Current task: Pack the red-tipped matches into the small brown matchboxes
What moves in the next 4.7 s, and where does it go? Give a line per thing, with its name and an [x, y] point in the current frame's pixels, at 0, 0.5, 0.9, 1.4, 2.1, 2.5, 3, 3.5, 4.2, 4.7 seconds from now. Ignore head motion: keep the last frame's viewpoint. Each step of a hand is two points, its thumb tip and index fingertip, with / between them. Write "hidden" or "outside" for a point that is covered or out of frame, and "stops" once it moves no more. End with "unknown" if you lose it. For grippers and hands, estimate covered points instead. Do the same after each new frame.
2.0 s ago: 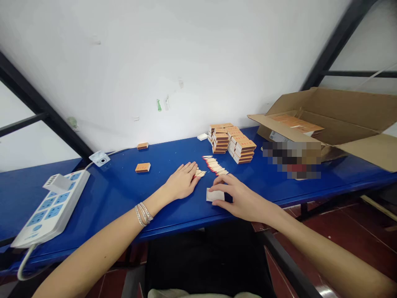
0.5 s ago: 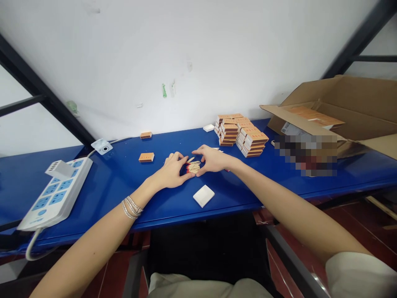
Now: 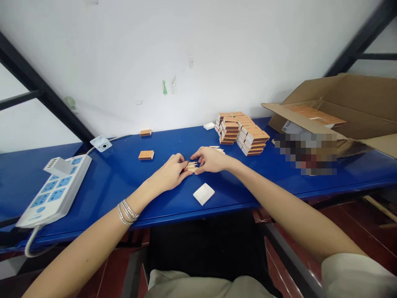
bunch of red-tipped matches: [192, 167] [192, 167] [189, 168] [190, 169] [190, 168] [204, 181] [206, 188] [207, 186] [200, 189] [202, 188]
left hand: [193, 171]/[191, 169] [190, 169]/[189, 167] [187, 170]/[186, 171] [184, 173]/[186, 172] [182, 172]/[187, 169] [190, 192]/[199, 188] [192, 196]/[205, 190] [197, 191]/[204, 189] [204, 203]/[197, 178] [200, 196]/[195, 182]
right hand: [195, 175]/[190, 160] [196, 173]/[192, 162] [193, 174]/[187, 167] [192, 171]/[191, 170] [192, 169]/[191, 170] [207, 183]/[203, 184] [211, 193]/[206, 180] [206, 196]/[201, 184] [211, 193]/[208, 183] [207, 188]/[207, 186]

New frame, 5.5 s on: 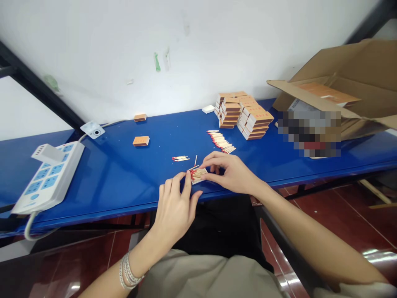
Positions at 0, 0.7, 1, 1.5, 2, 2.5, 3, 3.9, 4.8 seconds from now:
white matchbox tray: [198, 176] [196, 176] [195, 176] [194, 177] [194, 177] [194, 177] [195, 176] [192, 178] [191, 179]
bunch of red-tipped matches: [198, 175] [196, 174] [194, 176] [193, 176] [193, 176] [193, 176] [195, 175] [191, 177] [190, 177]
left hand: [197, 191]/[192, 173] [191, 186]/[194, 173] [188, 187]/[192, 175] [184, 157]/[181, 156] [176, 159]/[176, 161] [185, 171]/[187, 173] [191, 174]/[192, 174] [186, 184]/[184, 175] [185, 178]/[188, 174]
right hand: [201, 176]/[199, 172] [202, 171]/[198, 171] [202, 162]/[195, 158] [197, 164]/[194, 164] [204, 159]/[203, 164] [204, 167]/[200, 166] [204, 175]/[200, 171] [202, 172]/[199, 171] [194, 176]/[193, 175]

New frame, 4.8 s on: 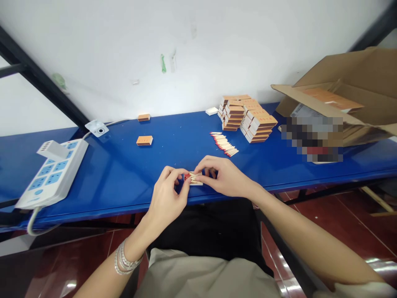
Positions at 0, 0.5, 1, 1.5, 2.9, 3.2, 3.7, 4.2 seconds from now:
white matchbox tray: [194, 180] [193, 179] [194, 175] [194, 176] [195, 176] [195, 176] [193, 174] [194, 163]
bunch of red-tipped matches: [193, 178] [193, 178] [193, 174] [194, 175] [194, 176] [194, 176] [192, 173] [194, 163]
brown matchbox sleeve: [145, 140] [145, 140] [145, 140] [145, 140] [145, 140] [144, 140] [158, 155] [166, 164]
left hand: [188, 179]/[191, 174] [194, 181]/[193, 173] [192, 176]/[196, 168] [196, 173]/[194, 174] [185, 179]/[184, 167] [146, 146]/[148, 134] [161, 156]/[165, 159] [165, 157]/[173, 149]
right hand: [197, 177]/[196, 176] [198, 179]/[196, 179] [199, 181]/[197, 180] [200, 176]/[195, 178] [239, 151]/[234, 147] [235, 159]/[232, 153] [195, 179]/[187, 170] [194, 170]/[190, 157]

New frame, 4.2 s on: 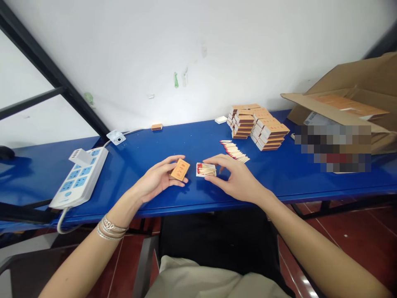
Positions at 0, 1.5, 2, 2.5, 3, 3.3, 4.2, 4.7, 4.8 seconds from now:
white matchbox tray: [206, 170] [201, 179] [200, 181] [200, 181] [201, 187] [205, 190] hidden hidden hidden
bunch of red-tipped matches: [206, 170] [200, 178] [199, 182] [201, 180] [201, 186] hidden hidden hidden hidden
brown matchbox sleeve: [180, 171] [184, 176] [185, 179] [188, 181] [189, 184] [195, 186] [199, 175] [248, 140] [244, 139]
left hand: [179, 164]/[186, 157] [194, 176]/[180, 171] [198, 183]/[185, 173] [201, 186]/[189, 173] [204, 190]/[190, 176] [206, 190]/[197, 178] [202, 170]/[199, 167] [171, 138]/[163, 130] [160, 134]/[153, 124]
right hand: [207, 177]/[202, 164] [204, 188]/[191, 179] [203, 189]/[192, 177] [199, 189]/[193, 172] [204, 190]/[200, 183] [202, 189]/[198, 180] [202, 188]/[203, 169] [259, 142]/[248, 140] [255, 142]/[246, 143]

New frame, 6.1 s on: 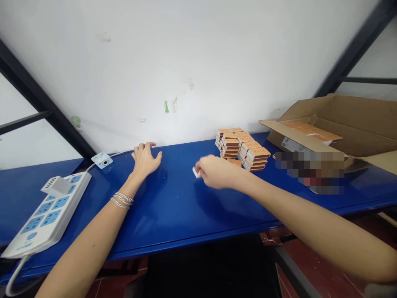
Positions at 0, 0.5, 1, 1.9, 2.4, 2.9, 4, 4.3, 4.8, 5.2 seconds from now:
white matchbox tray: [197, 171] [213, 201] stops
bunch of red-tipped matches: [225, 174] [225, 174] [226, 172] [187, 174] [185, 175] [186, 173] [188, 173] [189, 174] [189, 174] [205, 178]
left hand: [160, 152]/[155, 146] [209, 170]/[207, 160] [232, 179]/[223, 165] [187, 178]/[190, 179] [184, 177]/[190, 177] [184, 176]/[188, 177] [181, 176]/[186, 178] [183, 176]/[186, 179] [182, 177]/[187, 179] [194, 183]/[201, 183]
right hand: [206, 175]/[200, 177] [246, 182]/[239, 179] [231, 176]/[230, 177] [190, 180]/[188, 166] [189, 179]/[185, 171] [187, 178]/[183, 174] [191, 177]/[189, 176] [190, 180]/[191, 177] [194, 177]/[192, 179] [210, 182]/[209, 186]

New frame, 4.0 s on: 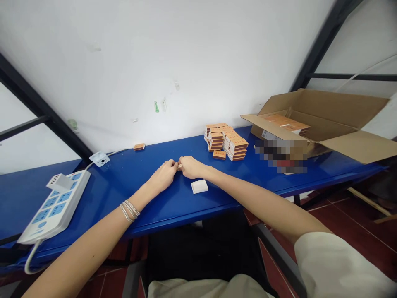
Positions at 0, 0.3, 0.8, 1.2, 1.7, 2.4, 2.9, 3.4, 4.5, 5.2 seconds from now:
bunch of red-tipped matches: [179, 166] [180, 167] [180, 167] [193, 169] [203, 181] [198, 185] [197, 186] [195, 186] [193, 186] [191, 187]
left hand: [172, 169]/[177, 171] [174, 169]/[177, 171] [173, 169]/[178, 171] [183, 172]/[189, 173] [192, 183]/[197, 179] [196, 189]/[192, 178] [199, 190]/[191, 177] [194, 190]/[190, 179] [192, 191]/[189, 176] [188, 191]/[188, 180]
right hand: [182, 169]/[180, 168] [181, 171]/[182, 169] [185, 169]/[182, 171] [197, 172]/[196, 175] [204, 186]/[206, 185] [204, 182]/[204, 180] [204, 184]/[202, 183] [203, 184]/[199, 184] [201, 186]/[199, 184] [193, 188]/[194, 185]

